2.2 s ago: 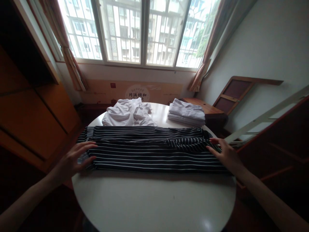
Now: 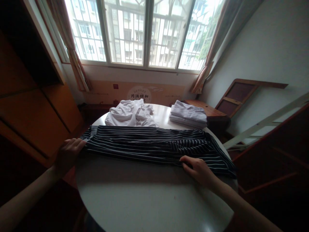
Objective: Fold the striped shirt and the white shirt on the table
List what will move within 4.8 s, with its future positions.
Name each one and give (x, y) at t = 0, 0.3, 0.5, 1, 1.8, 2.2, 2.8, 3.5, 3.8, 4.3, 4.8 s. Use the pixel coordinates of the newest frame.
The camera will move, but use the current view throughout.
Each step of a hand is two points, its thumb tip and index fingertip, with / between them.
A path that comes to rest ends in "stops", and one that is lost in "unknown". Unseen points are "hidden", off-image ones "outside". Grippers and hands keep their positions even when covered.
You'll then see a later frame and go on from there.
black and white striped shirt: (154, 146) (154, 146) (154, 147) (153, 147) (151, 150) (151, 150) (151, 149) (150, 149) (153, 149) stops
left hand: (83, 146)/(85, 147) (76, 149)/(78, 148) (70, 148)/(70, 144) (74, 147)/(76, 152) (107, 138)/(103, 138) (103, 140)/(100, 140) (105, 132)/(101, 127) (106, 140)/(106, 134) (102, 137)/(88, 134) (100, 138)/(85, 138) (101, 135)/(96, 132)
right hand: (183, 163)/(179, 163) (183, 164)/(179, 163) (183, 164)/(180, 164) (183, 165)/(178, 164) (201, 148)/(202, 148) (202, 146)/(204, 147) (203, 139)/(204, 134) (193, 144)/(191, 139) stops

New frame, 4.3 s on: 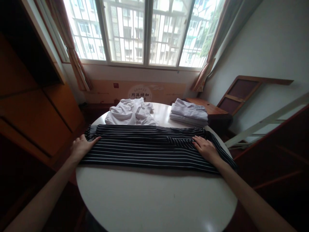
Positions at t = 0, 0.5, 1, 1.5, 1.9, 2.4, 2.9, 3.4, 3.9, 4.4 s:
black and white striped shirt: (154, 147) (154, 148) (172, 150) stops
left hand: (100, 137)/(85, 137) (100, 134)/(95, 131) (167, 155)/(172, 141) (137, 162)/(136, 147) (150, 149)/(152, 144) (154, 148)/(156, 143) (158, 152)/(158, 136) (158, 152)/(161, 142) (157, 153)/(158, 144) (139, 131)/(142, 127)
right hand: (194, 143)/(192, 138) (194, 143)/(192, 138) (194, 143)/(192, 138) (184, 136)/(182, 135) (170, 135)/(169, 135) (164, 141)/(163, 142) (162, 125)/(165, 125) (163, 125)/(161, 123) (153, 142)/(154, 136) (156, 142)/(154, 137)

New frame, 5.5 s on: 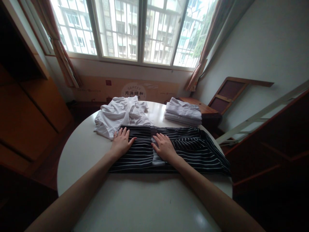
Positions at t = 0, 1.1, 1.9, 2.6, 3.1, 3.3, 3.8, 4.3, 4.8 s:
left hand: (135, 137)/(130, 130) (161, 169)/(160, 169) (162, 172)/(165, 171) (164, 173)/(169, 169) (169, 173)/(167, 168) (169, 171)/(167, 166) (172, 170)/(168, 168) (173, 170)/(172, 166) (171, 174)/(177, 162)
right hand: (152, 144)/(153, 136) (152, 144)/(153, 137) (152, 144)/(153, 137) (159, 123)/(159, 127) (156, 124)/(155, 129) (156, 125)/(154, 129) (156, 125)/(154, 127) (156, 127)/(155, 127) (158, 125)/(156, 124)

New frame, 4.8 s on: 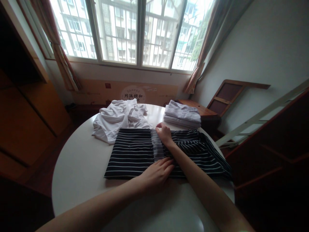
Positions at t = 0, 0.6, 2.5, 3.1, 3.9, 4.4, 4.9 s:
black and white striped shirt: (166, 154) (166, 153) (164, 154) (140, 148) (132, 154) (155, 183) (159, 170)
left hand: (171, 180)/(177, 167) (155, 148)/(160, 145) (174, 162)/(169, 145) (163, 171)/(164, 159) (141, 180)/(155, 174) (133, 215)/(135, 223) unknown
right hand: (157, 128)/(156, 127) (142, 142)/(140, 134) (200, 146)/(199, 143) (137, 122)/(138, 125) (146, 133)/(149, 133) (183, 173)/(176, 165) (194, 183)/(187, 180)

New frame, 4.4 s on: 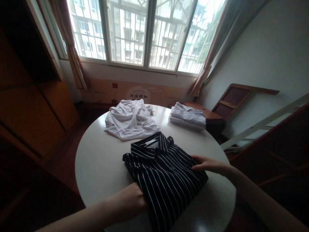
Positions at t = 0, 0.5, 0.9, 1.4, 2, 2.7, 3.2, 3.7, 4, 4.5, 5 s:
black and white striped shirt: (165, 175) (168, 165) (172, 170) (171, 174) (169, 172) (166, 168) (171, 170) (176, 170) stops
right hand: (191, 168)/(183, 162) (200, 176)/(193, 175) (207, 189)/(196, 182) (201, 192)/(198, 191) (189, 151)/(191, 152) (179, 142)/(180, 142) (185, 144)/(186, 142) (173, 146)/(172, 147) (173, 146)/(173, 148) (172, 144)/(173, 148) (174, 147)/(171, 148)

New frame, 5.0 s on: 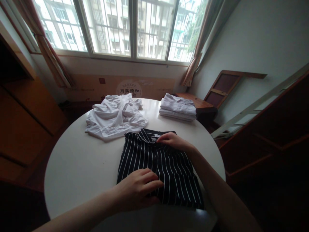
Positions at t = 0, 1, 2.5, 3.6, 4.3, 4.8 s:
left hand: (159, 201)/(164, 186) (158, 197)/(164, 187) (155, 196)/(156, 198) (156, 196)/(161, 197) (156, 197)/(161, 198) (133, 193)/(135, 184)
right hand: (159, 142)/(156, 144) (164, 138)/(159, 137) (161, 140)/(158, 139) (160, 139)/(157, 140) (157, 140)/(157, 141) (141, 130)/(139, 128)

